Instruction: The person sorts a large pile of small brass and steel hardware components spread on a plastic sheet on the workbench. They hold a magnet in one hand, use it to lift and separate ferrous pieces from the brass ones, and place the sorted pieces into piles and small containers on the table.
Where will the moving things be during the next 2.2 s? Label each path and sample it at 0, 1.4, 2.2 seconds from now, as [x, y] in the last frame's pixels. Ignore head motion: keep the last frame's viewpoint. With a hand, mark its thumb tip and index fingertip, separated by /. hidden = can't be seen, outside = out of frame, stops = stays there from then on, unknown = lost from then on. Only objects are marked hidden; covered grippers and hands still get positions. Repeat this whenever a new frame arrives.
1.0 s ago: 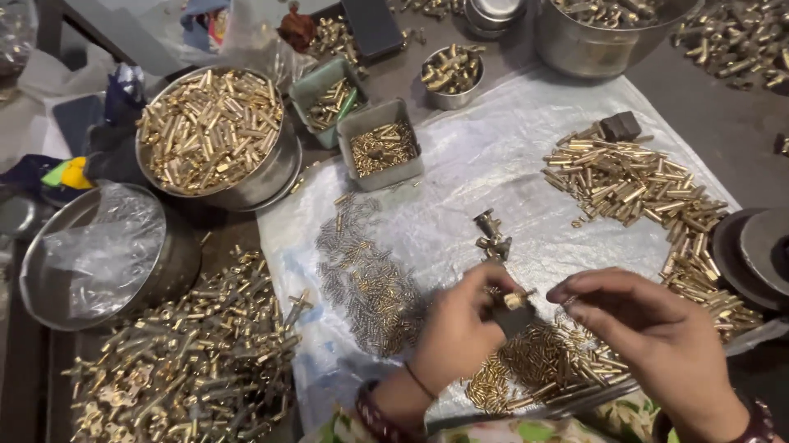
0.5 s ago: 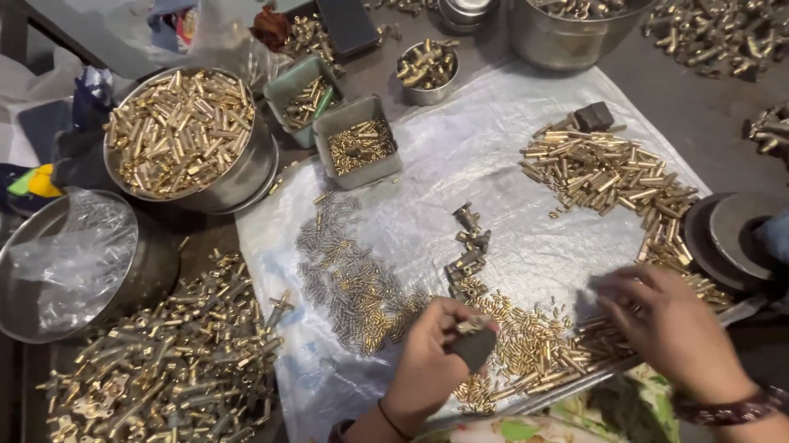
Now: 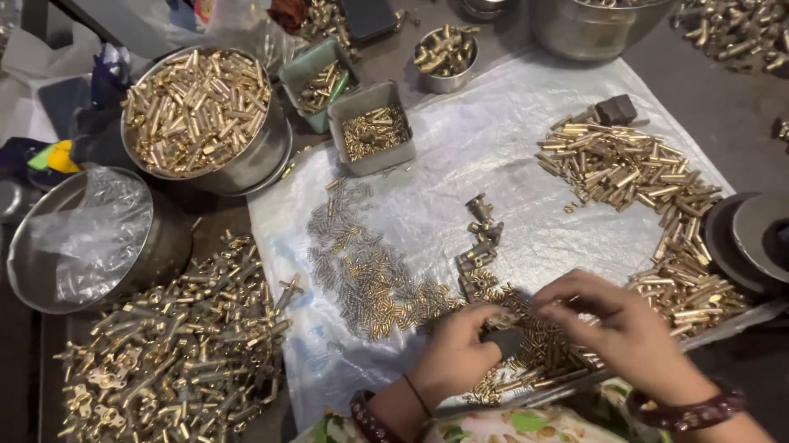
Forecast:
flat dark magnet with attached brass piece: [503, 337] [452, 306] [459, 302]
left hand: [503, 346]/[510, 317] [458, 302]/[476, 308] [457, 293]/[484, 315]
right hand: [553, 315]/[542, 298] [514, 294]/[506, 278] [504, 332]/[495, 315]

